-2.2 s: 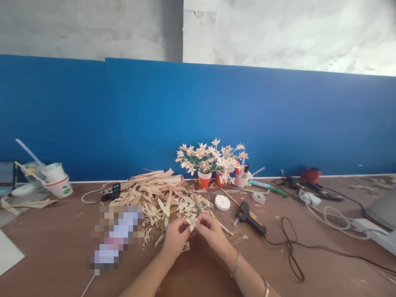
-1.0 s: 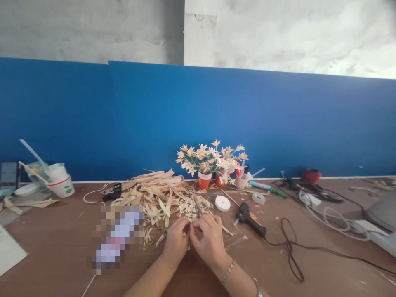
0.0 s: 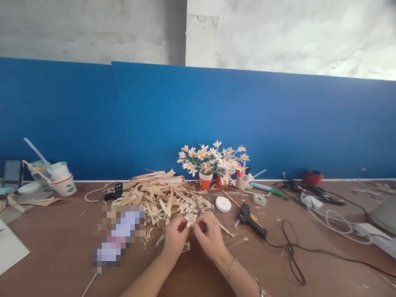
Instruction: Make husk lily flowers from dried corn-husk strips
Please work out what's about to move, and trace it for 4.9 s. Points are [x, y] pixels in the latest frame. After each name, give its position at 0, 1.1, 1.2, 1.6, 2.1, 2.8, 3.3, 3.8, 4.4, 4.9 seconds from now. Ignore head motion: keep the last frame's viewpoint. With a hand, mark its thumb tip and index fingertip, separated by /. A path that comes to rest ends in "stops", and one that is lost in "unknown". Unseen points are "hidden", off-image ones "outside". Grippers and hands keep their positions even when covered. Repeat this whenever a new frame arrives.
small corn-husk lily flower: [191, 220] [194, 227] [195, 228] [196, 229] [195, 228] [199, 237] [199, 237] [194, 225] [193, 225] [192, 220]
left hand: [189, 224]/[191, 226] [195, 230]/[197, 233] [196, 230]/[197, 233] [196, 232]/[198, 235] [198, 231]/[196, 232] [205, 244]/[202, 247] [204, 244]/[200, 245] [194, 232]/[196, 235] [196, 231]/[196, 229] [191, 224]/[192, 225]
right hand: [197, 224]/[198, 230] [197, 222]/[199, 227] [198, 223]/[199, 227] [199, 225]/[201, 227] [199, 222]/[200, 225] [198, 233]/[199, 232] [197, 231]/[198, 233] [198, 226]/[201, 230] [198, 226]/[201, 229] [198, 219]/[200, 228]

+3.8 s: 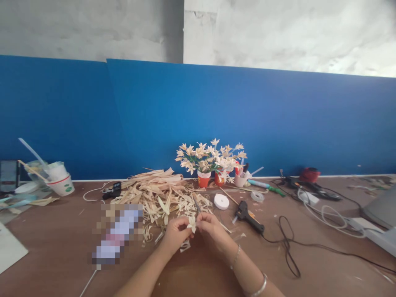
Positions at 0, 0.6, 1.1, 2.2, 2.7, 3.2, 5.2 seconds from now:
small corn-husk lily flower: [192, 223] [192, 222] [191, 218] [179, 208] [181, 210] [183, 213] hidden
black-handled scissors: [198, 208] [198, 208] [198, 208] [207, 213] [206, 224] [205, 226] [200, 235]
left hand: [193, 229]/[194, 232] [194, 228]/[195, 226] [189, 222]/[190, 222] [180, 209]/[178, 214] [181, 212]/[178, 217] [184, 220]/[183, 221] [189, 218]/[191, 221]
right hand: [196, 223]/[199, 227] [196, 224]/[200, 226] [196, 216]/[199, 225] [212, 219]/[205, 208] [212, 231]/[203, 223] [210, 232]/[200, 227] unknown

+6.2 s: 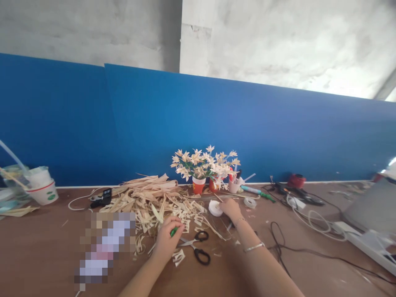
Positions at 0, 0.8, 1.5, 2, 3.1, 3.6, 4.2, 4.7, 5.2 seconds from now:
right hand: [223, 205]/[222, 207] [216, 202]/[215, 208] [221, 204]/[221, 209] [220, 203]/[219, 208] [219, 203]/[219, 205] [216, 214]/[214, 216] [223, 203]/[223, 206] [217, 202]/[218, 202] [223, 203]/[223, 207]

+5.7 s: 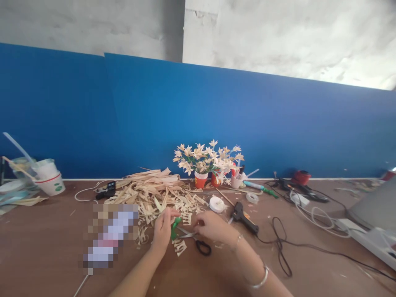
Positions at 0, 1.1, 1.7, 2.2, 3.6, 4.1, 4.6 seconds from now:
small corn-husk lily flower: [217, 200] [222, 193] [217, 196] stops
black-handled scissors: [196, 239] [196, 239] [196, 239] [196, 239] [190, 235] [197, 231] [218, 223]
left hand: [169, 209]/[180, 217] [167, 208]/[177, 213] [166, 209]/[177, 213] [163, 203]/[162, 198] [164, 200]/[164, 203] [161, 194]/[160, 200] [165, 205]/[162, 209]
right hand: [199, 229]/[195, 231] [228, 191]/[226, 191] [223, 196]/[221, 197] [198, 207]/[192, 208] [202, 243]/[196, 233] [209, 235]/[198, 229] [210, 229]/[211, 222]

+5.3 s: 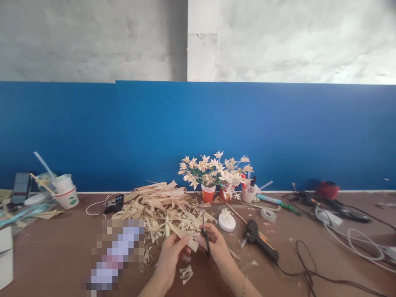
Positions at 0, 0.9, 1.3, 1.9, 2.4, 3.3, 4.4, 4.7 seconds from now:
black-handled scissors: [205, 237] [195, 253] [195, 253] [195, 254] [203, 241] [207, 242] [203, 245] [199, 245]
wide dried corn-husk strip: [184, 238] [177, 232] [176, 231] [176, 232] [181, 242] [189, 232] [185, 239] [176, 232]
left hand: [190, 235]/[189, 238] [181, 228]/[180, 235] [182, 228]/[179, 232] [179, 225]/[176, 234] [183, 237]/[183, 245] [189, 233]/[182, 242] [189, 234]/[188, 237] [177, 224]/[177, 234]
right hand: [197, 239]/[201, 232] [189, 260]/[193, 258] [188, 258]/[193, 257] [188, 260]/[193, 258] [195, 247]/[195, 243] [199, 243]/[202, 235] [193, 245]/[198, 240] [190, 249]/[195, 247]

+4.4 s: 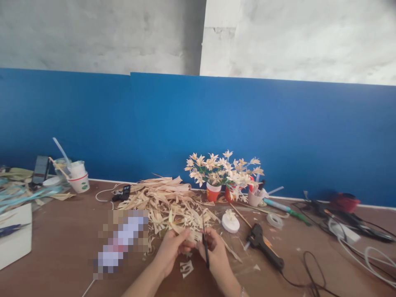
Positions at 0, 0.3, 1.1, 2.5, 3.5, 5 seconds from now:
black-handled scissors: [205, 243] [201, 242] [195, 250] [196, 251] [196, 253] [198, 255]
wide dried corn-husk strip: [187, 234] [179, 227] [178, 226] [179, 225] stops
left hand: [192, 230]/[190, 233] [180, 219]/[180, 228] [180, 219]/[180, 227] [180, 217]/[181, 218] [181, 217]/[179, 228] [178, 216]/[178, 225]
right hand: [195, 242]/[200, 237] [192, 245]/[197, 244] [188, 256]/[191, 256] [187, 256]/[194, 258] [187, 261]/[193, 261] [187, 264]/[194, 262]

